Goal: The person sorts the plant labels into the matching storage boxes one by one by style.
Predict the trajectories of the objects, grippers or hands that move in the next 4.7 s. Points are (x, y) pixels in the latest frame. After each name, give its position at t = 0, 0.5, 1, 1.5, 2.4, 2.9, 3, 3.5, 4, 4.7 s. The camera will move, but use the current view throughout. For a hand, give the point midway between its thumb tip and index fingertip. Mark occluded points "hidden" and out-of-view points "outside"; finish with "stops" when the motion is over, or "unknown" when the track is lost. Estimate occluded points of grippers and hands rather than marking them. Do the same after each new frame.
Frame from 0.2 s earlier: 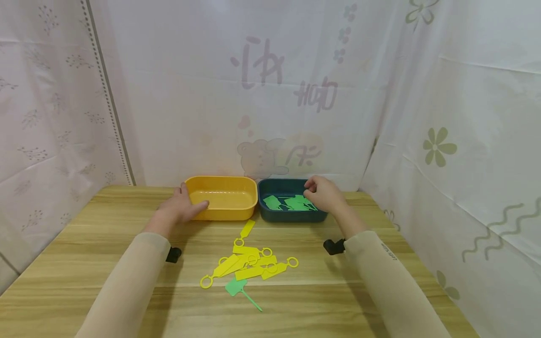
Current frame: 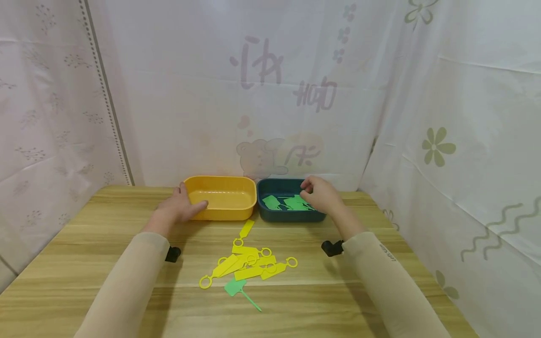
green T-shaped plant label: (238, 288) (238, 288) (238, 288) (238, 288) (235, 291) (236, 291) (236, 293) (237, 298) (239, 307) (248, 232)
right hand: (311, 191) (288, 204) (264, 257) (264, 302) (269, 308) (273, 300) (274, 299) (271, 300) (275, 294) (280, 233)

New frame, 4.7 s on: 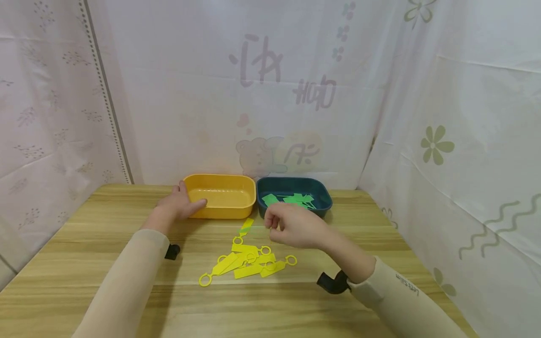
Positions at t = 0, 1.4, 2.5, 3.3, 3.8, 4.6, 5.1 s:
green T-shaped plant label: (248, 230) (295, 171) hidden hidden hidden hidden hidden
right hand: (280, 231) (318, 183) (324, 178) (324, 194) (323, 195) unknown

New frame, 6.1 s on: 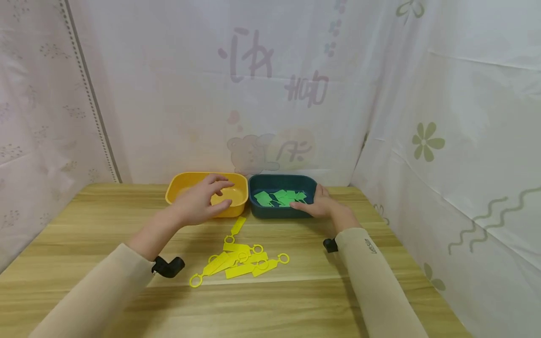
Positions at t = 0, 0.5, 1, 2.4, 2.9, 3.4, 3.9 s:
yellow plant label with ring: (212, 267) (212, 267) (212, 267) (210, 267) (217, 255) (232, 212) (222, 181)
left hand: (242, 197) (241, 236) (224, 263) (225, 264) (232, 254) (239, 217) (231, 182)

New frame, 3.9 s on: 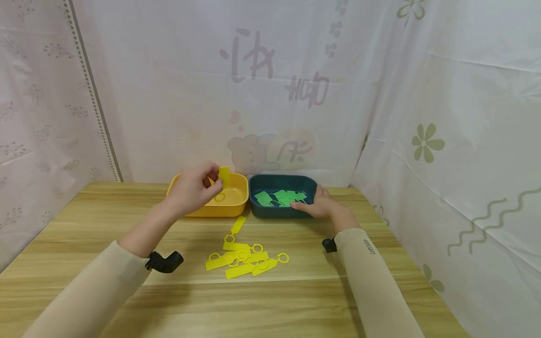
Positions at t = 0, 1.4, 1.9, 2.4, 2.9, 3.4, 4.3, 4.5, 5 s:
yellow plant label with ring: (223, 180) (197, 174) (210, 203) stops
left hand: (231, 182) (206, 173) (202, 175) (212, 181) (235, 203) (244, 237) (239, 260) stops

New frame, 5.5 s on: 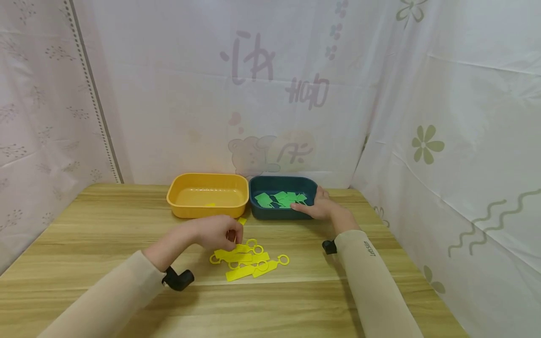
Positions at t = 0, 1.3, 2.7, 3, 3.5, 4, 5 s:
yellow plant label with ring: (233, 251) (227, 181) (201, 197) stops
left hand: (245, 247) (234, 181) (210, 174) (213, 177) (225, 188) (241, 200) (251, 257)

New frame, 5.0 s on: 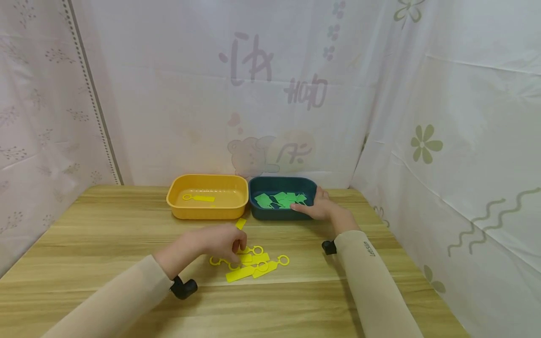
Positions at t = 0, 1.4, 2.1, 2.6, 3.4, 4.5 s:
yellow plant label with ring: (239, 259) (235, 247) (230, 220) (217, 189) (216, 178) (212, 199)
left hand: (251, 258) (248, 246) (235, 222) (225, 190) (224, 179) (231, 185)

